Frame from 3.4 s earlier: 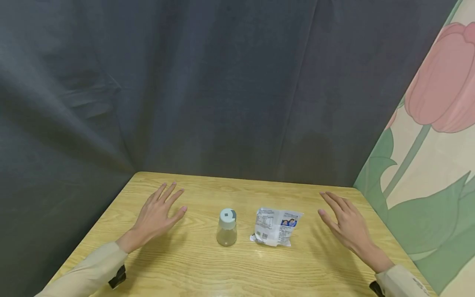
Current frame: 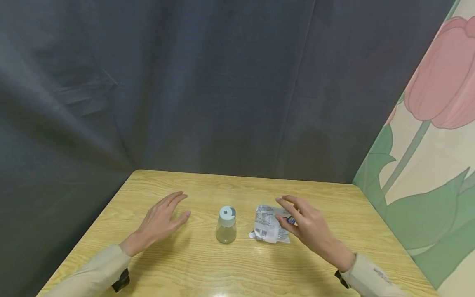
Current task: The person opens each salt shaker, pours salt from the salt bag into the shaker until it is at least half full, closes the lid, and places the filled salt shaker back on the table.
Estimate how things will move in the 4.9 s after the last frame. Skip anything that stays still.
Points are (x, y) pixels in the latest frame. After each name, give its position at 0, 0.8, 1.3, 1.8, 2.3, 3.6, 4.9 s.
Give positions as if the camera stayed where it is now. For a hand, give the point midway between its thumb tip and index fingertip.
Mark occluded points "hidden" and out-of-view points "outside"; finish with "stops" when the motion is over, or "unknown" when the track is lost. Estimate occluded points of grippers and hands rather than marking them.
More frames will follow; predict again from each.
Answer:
left hand: (193, 204) (199, 208) (202, 210) (208, 215) (214, 217) (231, 226) (237, 229)
right hand: (281, 209) (263, 218) (250, 219) (242, 216) (236, 211) (230, 212) (227, 220)

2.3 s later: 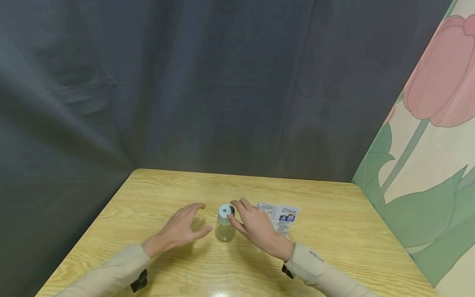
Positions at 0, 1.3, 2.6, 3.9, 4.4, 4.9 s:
left hand: (213, 215) (230, 224) (236, 227) stops
right hand: (234, 210) (228, 210) (226, 218) stops

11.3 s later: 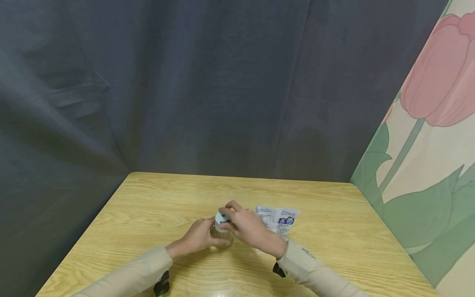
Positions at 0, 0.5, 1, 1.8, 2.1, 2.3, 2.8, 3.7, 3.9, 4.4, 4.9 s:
light blue shaker lid: (222, 219) (221, 222) (222, 219) (223, 220) (223, 220) (224, 220) (227, 221) (234, 229) (235, 231) (238, 237) (238, 247)
right hand: (224, 219) (226, 221) (225, 219) (226, 218) (229, 217) (228, 217) (230, 221) (237, 230) (238, 232) (240, 237) (241, 248)

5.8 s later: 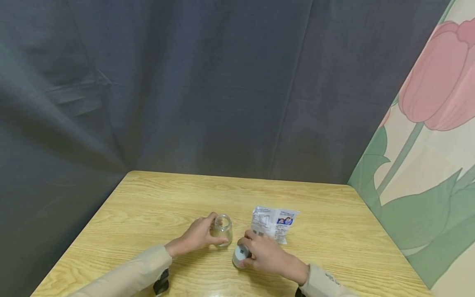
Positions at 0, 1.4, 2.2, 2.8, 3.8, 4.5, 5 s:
left hand: (230, 232) (231, 228) (235, 218) (239, 214) (253, 210) (265, 210) (269, 212)
right hand: (243, 255) (242, 254) (255, 248) (271, 249) (287, 251) (292, 245) (283, 234)

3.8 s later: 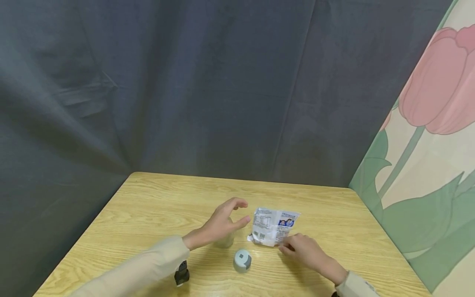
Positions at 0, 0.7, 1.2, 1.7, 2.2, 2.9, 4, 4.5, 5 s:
white printed salt bag: (273, 227) (273, 227) (274, 227) (274, 227) (274, 227) (274, 228) (271, 221) (270, 217) (268, 210)
left hand: (254, 211) (266, 211) (271, 213) (271, 217) (268, 219) (264, 224) (261, 222) (260, 217) (259, 211)
right hand: (288, 252) (293, 246) (284, 235) (282, 235) (284, 237) (283, 235) (284, 227) stops

